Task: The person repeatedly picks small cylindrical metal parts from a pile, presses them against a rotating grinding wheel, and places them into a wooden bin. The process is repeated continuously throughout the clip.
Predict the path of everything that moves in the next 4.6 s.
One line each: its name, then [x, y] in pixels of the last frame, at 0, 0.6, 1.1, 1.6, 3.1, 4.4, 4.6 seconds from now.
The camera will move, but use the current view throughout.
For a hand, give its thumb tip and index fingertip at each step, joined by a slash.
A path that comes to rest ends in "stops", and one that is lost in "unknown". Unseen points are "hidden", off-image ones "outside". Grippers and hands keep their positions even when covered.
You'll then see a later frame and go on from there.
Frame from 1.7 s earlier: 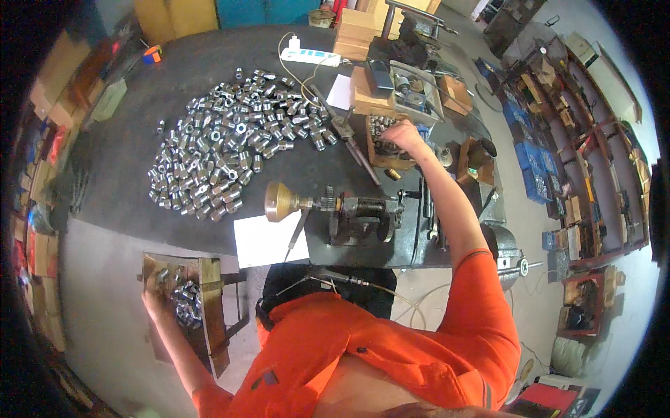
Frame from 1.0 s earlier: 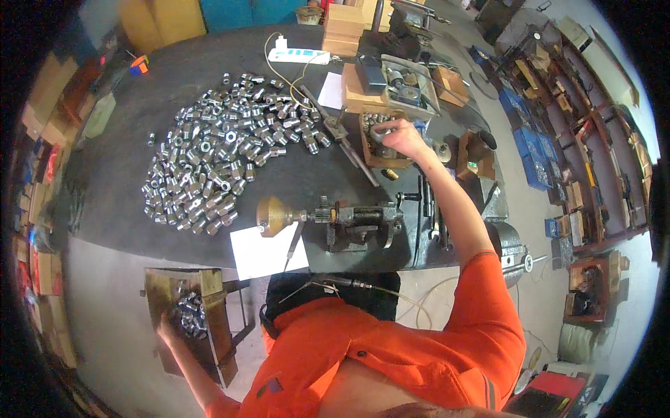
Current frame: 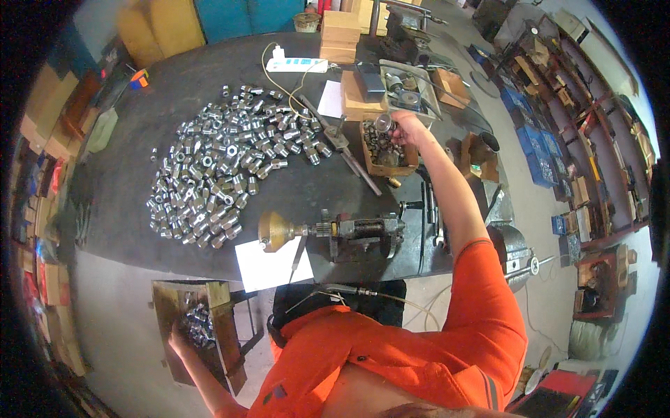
left hand: [174, 321]/[178, 322] [178, 322]/[183, 322] [175, 319]/[182, 321] [178, 319]/[182, 318] [181, 326]/[184, 328] [188, 324]/[188, 327] [191, 322]/[189, 322]
right hand: [392, 116]/[389, 118] [391, 124]/[385, 124] [378, 121]/[386, 125] [392, 141]/[390, 127] [392, 146]/[387, 128] [403, 327]/[399, 329] [404, 328]/[396, 329]

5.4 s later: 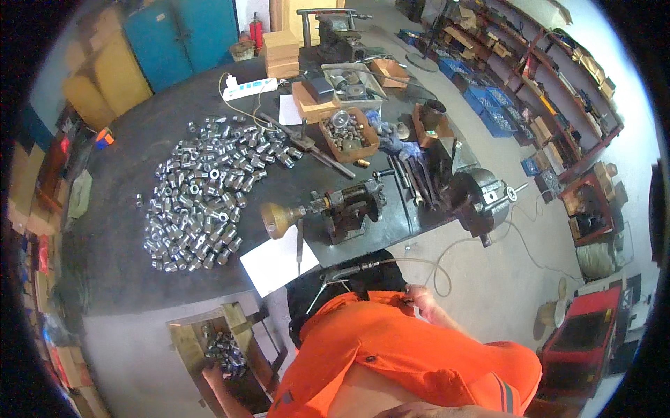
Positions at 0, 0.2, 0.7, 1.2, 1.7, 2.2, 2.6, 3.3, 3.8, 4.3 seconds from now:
black smartphone: hidden hidden hidden hidden [416, 310] [413, 310] [449, 300] [368, 106] [342, 124] [338, 127]
left hand: [215, 361]/[214, 360] [203, 357]/[201, 355] [198, 344]/[197, 342] [193, 335]/[191, 331] [198, 330]/[195, 328] [201, 325]/[200, 327] [190, 333]/[189, 331] [195, 345]/[193, 344] [197, 339]/[193, 334] [197, 338]/[193, 336]
right hand: [407, 289]/[403, 291] [406, 296]/[407, 290] [411, 288]/[396, 289] [427, 306]/[415, 307] [426, 317]/[421, 304] [407, 319]/[407, 309] [470, 306]/[444, 310] [372, 114]/[356, 109] [348, 132]/[352, 133] [351, 122]/[351, 123]

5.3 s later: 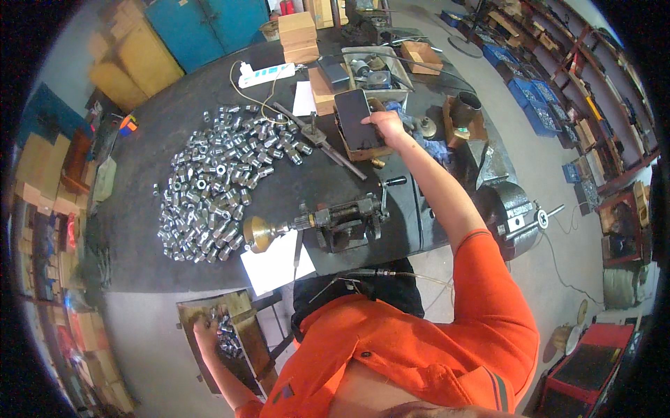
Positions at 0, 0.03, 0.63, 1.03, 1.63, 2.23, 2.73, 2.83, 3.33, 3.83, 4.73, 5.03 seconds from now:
steel hex fitting: hidden hidden hidden hidden [235, 203] [240, 193] [248, 233] [250, 236] stops
black crank handle: [395, 182] [395, 182] [395, 182] [395, 182] [395, 182] [395, 182] [399, 178] [399, 181] [397, 177] [391, 171] [407, 191] [397, 168]
brass conical chuck: [259, 234] [259, 234] [259, 234] [259, 234] [259, 234] [259, 234] [259, 234] [259, 234] [262, 232] [271, 227] [248, 243] [272, 224]
left hand: [215, 322]/[212, 321] [215, 322]/[212, 321] [203, 294]/[200, 288] [235, 253]/[231, 234] [237, 205]/[228, 199] [240, 202]/[233, 197] [236, 234]/[241, 225] [238, 232]/[247, 227] [239, 232]/[249, 225] [243, 236]/[249, 225] [253, 234]/[254, 223] [252, 231]/[255, 220]
right hand: [364, 120]/[364, 121] [364, 120]/[364, 121] [385, 120]/[384, 123] [422, 162]/[413, 159] [448, 219]/[438, 214] [437, 234]/[426, 226] [418, 164]/[409, 159] [411, 152]/[400, 145] [409, 147]/[401, 148] [398, 148]/[391, 150] [429, 163]/[425, 171] [402, 139]/[396, 144]

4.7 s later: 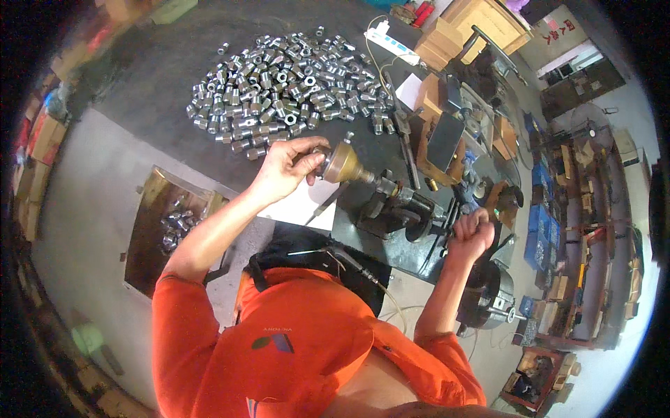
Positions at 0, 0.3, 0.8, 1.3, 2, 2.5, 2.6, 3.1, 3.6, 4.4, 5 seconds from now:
steel hex fitting: [321, 161] [321, 161] [329, 158] [320, 161] [324, 160] [312, 156] [310, 156] [303, 150] hidden hidden hidden
steel hex fitting: hidden hidden hidden hidden hidden hidden hidden hidden hidden [264, 151] [275, 141]
black crank handle: [464, 225] [454, 202] [458, 199] [461, 214] [449, 202] [461, 249] [443, 258] [468, 216] [456, 225] stops
left hand: [323, 158]/[328, 150] [325, 155]/[331, 148] [332, 146]/[338, 143] [322, 149]/[326, 147] [329, 149]/[331, 148] [314, 142]/[317, 142] [310, 139]/[313, 140] [300, 134]/[303, 133] [178, 191]/[179, 194] [264, 156]/[264, 142] [269, 148]/[276, 133]
right hand: [485, 217]/[479, 220] [469, 185]/[462, 183] [467, 180]/[463, 180] [480, 202]/[474, 201] [452, 185]/[448, 186] [466, 239]/[461, 240] [451, 244]/[445, 244] [466, 207]/[466, 203] [439, 199]/[453, 170] [450, 203]/[465, 180] [447, 251]/[456, 234]

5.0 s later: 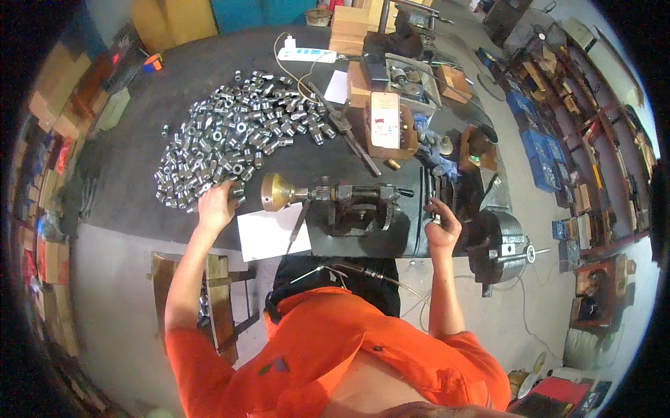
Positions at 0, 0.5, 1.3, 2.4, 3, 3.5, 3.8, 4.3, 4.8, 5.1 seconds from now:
steel hex fitting: [234, 192] [233, 188] [263, 196] [265, 196] [267, 195] [266, 199] [265, 196] [206, 255] hidden hidden
black crank handle: [405, 192] [405, 192] [404, 197] [393, 196] [395, 191] [385, 240] [397, 203] [386, 246] [398, 187] [389, 244]
brass conical chuck: [276, 192] [276, 192] [276, 192] [282, 192] [301, 183] [277, 195] [295, 184] [278, 192] [288, 187] [270, 197]
left hand: [232, 201]/[233, 185] [232, 198]/[232, 188] [253, 187]/[259, 184] [265, 195]/[265, 184] [268, 192]/[269, 182] [258, 186]/[265, 184] [255, 182]/[263, 184] [199, 252]/[203, 252] [207, 245]/[201, 235] [236, 212]/[234, 198]
right hand: [433, 222]/[435, 201] [430, 226]/[430, 208] [431, 182]/[419, 171] [446, 165]/[438, 163] [415, 170]/[408, 170] [445, 204]/[439, 210] [417, 177]/[413, 179] [439, 211]/[431, 215] [430, 157]/[423, 154] [454, 211]/[440, 212]

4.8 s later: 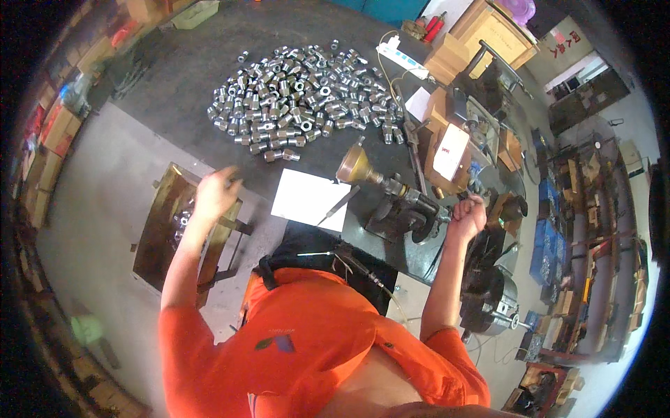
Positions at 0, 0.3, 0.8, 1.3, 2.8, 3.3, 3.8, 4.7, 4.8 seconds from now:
steel hex fitting: [272, 156] [279, 152] [334, 159] stops
black crank handle: [461, 212] [454, 256] [448, 233] [434, 251] [464, 209] [440, 260] [451, 254] [432, 255] [441, 235]
left hand: [239, 181]/[237, 169] [282, 164]/[285, 151] [329, 154]/[333, 146] [329, 153]/[333, 147] [327, 162]/[333, 149] [332, 164]/[340, 150] [334, 164]/[338, 155] [327, 146]/[328, 150] [327, 145]/[329, 150]
right hand: [476, 201]/[472, 197] [481, 254]/[469, 250] [451, 222]/[447, 218] [448, 236]/[443, 237] [481, 195]/[474, 195] [458, 247]/[452, 247] [474, 244]/[464, 245] [449, 243]/[442, 244] [449, 223]/[444, 224]

